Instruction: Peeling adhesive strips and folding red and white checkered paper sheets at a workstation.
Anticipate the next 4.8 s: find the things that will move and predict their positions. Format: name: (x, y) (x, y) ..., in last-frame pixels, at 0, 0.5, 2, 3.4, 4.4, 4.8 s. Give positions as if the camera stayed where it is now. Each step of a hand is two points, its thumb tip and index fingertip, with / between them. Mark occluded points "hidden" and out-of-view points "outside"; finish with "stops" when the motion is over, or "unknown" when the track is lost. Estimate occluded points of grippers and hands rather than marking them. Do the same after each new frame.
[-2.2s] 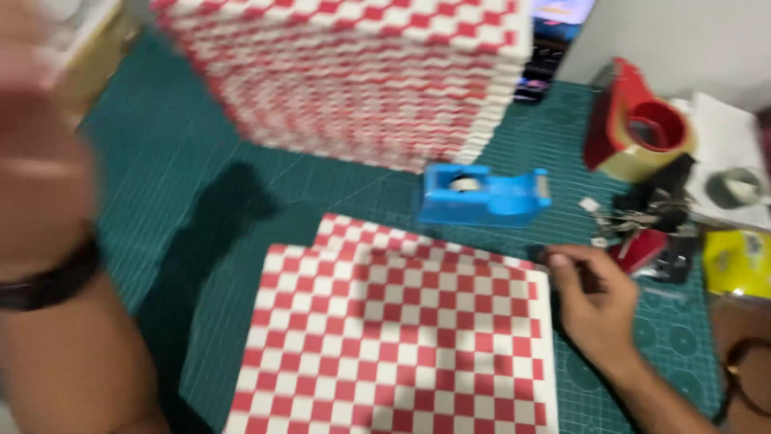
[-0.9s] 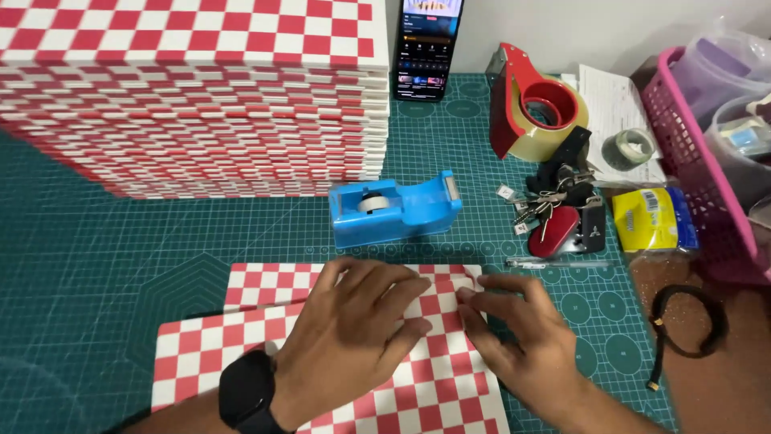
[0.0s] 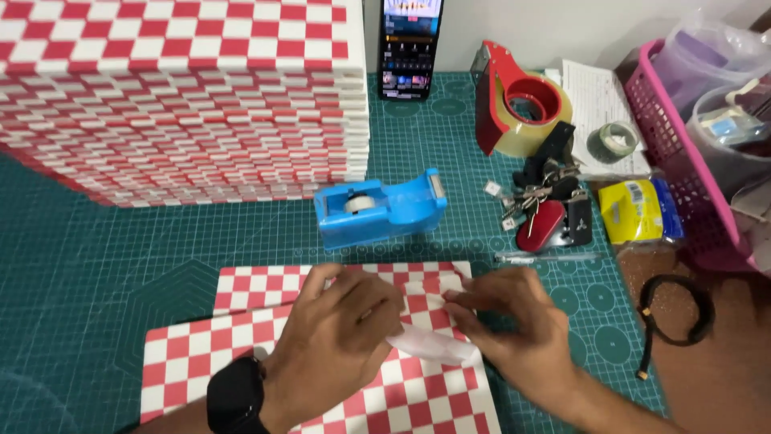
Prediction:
left hand: (380, 314)/(389, 325) (399, 318)/(402, 320) (390, 321)/(401, 327) (385, 320)/(408, 317) (395, 323)/(406, 330) (377, 313)/(396, 337)
right hand: (452, 318)/(468, 294) (455, 310)/(473, 280) (449, 331)/(471, 311) (454, 311)/(470, 282) (460, 330)/(480, 311) (454, 308)/(466, 283)

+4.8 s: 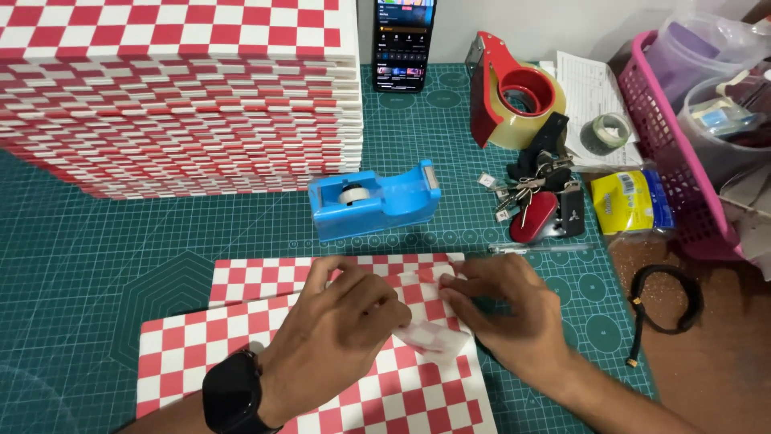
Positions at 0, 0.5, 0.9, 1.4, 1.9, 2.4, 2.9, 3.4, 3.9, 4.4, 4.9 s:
left hand: (373, 303)/(391, 325) (377, 307)/(394, 325) (382, 307)/(396, 325) (382, 308)/(395, 318) (391, 307)/(395, 318) (384, 302)/(392, 317) (377, 307)/(399, 320) (376, 310)/(398, 316) (372, 303)/(397, 329) (386, 313)/(403, 318) (387, 308)/(401, 317)
right hand: (449, 298)/(461, 273) (446, 300)/(458, 281) (460, 298)/(464, 277) (449, 317)/(472, 298) (450, 306)/(476, 272) (449, 316)/(485, 280) (452, 303)/(464, 270) (444, 320)/(461, 296) (447, 299)/(457, 281) (452, 297)/(463, 269) (447, 323)/(472, 306)

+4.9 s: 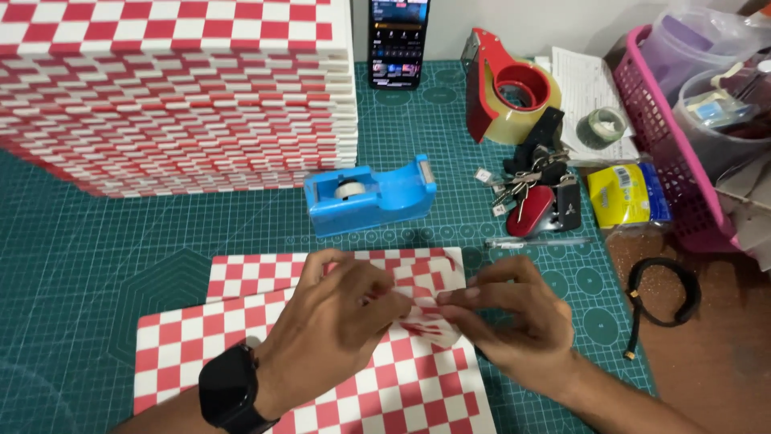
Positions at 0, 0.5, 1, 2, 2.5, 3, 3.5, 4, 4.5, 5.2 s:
left hand: (385, 303)/(398, 311) (372, 299)/(392, 322) (386, 314)/(406, 305) (387, 305)/(398, 313) (370, 300)/(389, 324) (377, 306)/(399, 320) stops
right hand: (444, 317)/(468, 300) (442, 294)/(456, 276) (449, 292)/(465, 261) (449, 311)/(469, 293) (444, 294)/(453, 277) (445, 292)/(453, 273) (445, 309)/(465, 291) (448, 284)/(457, 270) (456, 290)/(462, 276) (465, 306)/(471, 302)

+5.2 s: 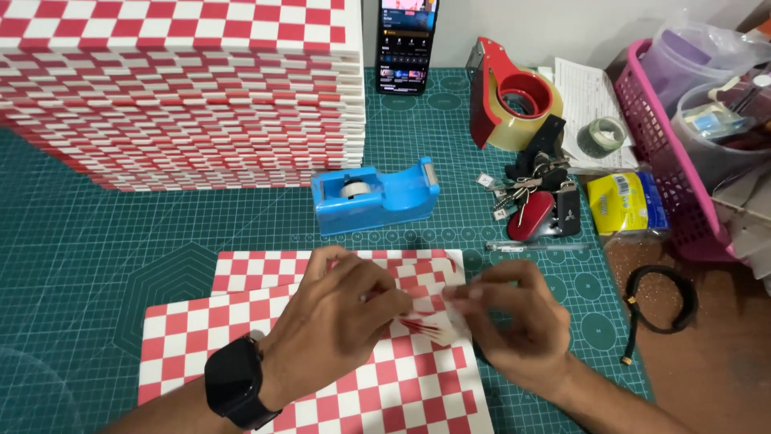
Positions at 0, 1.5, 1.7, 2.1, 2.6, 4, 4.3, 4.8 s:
left hand: (395, 309)/(398, 313) (395, 308)/(402, 313) (385, 309)/(408, 300) (396, 308)/(395, 309) (385, 312)/(404, 300) (388, 304)/(398, 312) (393, 305)/(397, 321) (396, 310)/(411, 295)
right hand: (465, 304)/(471, 300) (465, 295)/(469, 284) (447, 291)/(461, 262) (444, 299)/(460, 279) (447, 291)/(462, 257) (448, 291)/(459, 264) (444, 293)/(450, 277) (455, 289)/(455, 261)

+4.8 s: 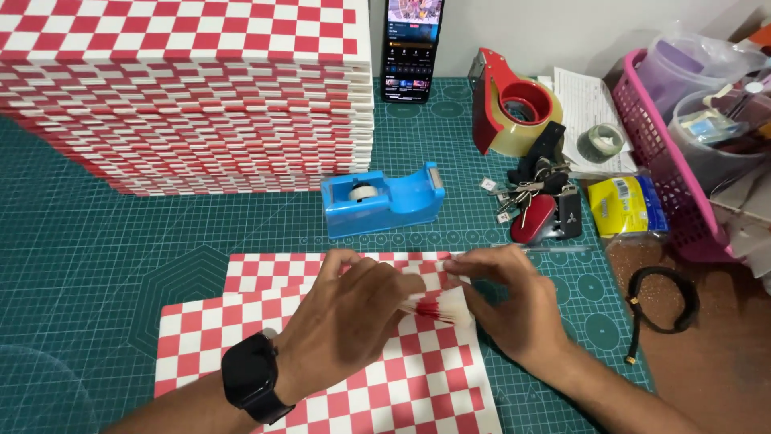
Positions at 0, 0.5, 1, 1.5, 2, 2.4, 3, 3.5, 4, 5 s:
left hand: (402, 306)/(418, 291) (407, 310)/(414, 295) (406, 302)/(416, 282) (399, 304)/(408, 313) (402, 303)/(416, 293) (403, 304)/(407, 305) (397, 302)/(409, 300) (404, 302)/(412, 300) (398, 305)/(407, 308) (405, 304)/(415, 296)
right hand: (459, 287)/(459, 259) (454, 292)/(463, 277) (463, 286)/(457, 262) (449, 285)/(456, 268) (457, 291)/(457, 264) (451, 288)/(459, 272) (459, 290)/(463, 257) (462, 299)/(473, 283) (450, 288)/(459, 272) (453, 296)/(463, 280)

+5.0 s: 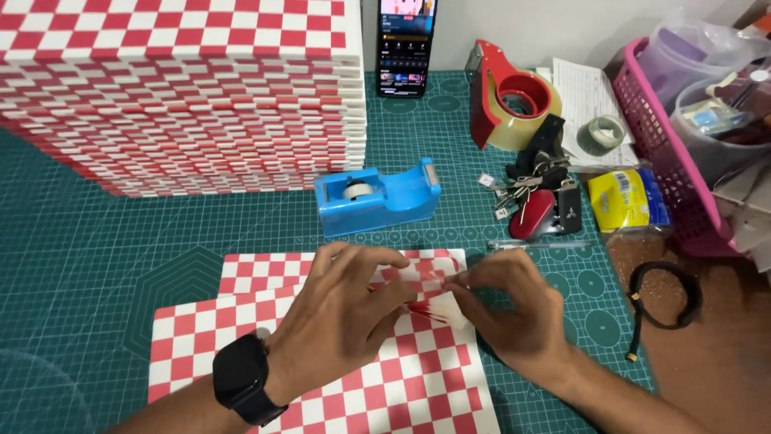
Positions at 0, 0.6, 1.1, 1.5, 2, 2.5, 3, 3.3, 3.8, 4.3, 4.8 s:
left hand: (403, 303)/(413, 295) (400, 303)/(406, 302) (389, 299)/(397, 297) (402, 301)/(411, 297) (397, 303)/(404, 308) (394, 301)/(410, 291) (398, 302)/(409, 303) (393, 305)/(403, 302) (397, 303)/(410, 300) (397, 306)/(404, 308) (398, 304)/(400, 302)
right hand: (452, 295)/(462, 278) (449, 292)/(460, 271) (456, 290)/(465, 259) (460, 295)/(473, 276) (448, 291)/(463, 265) (454, 292)/(458, 261) (454, 310)/(467, 289) (456, 290)/(456, 259) (454, 301)/(468, 284) (450, 293)/(460, 258) (457, 298)/(471, 259)

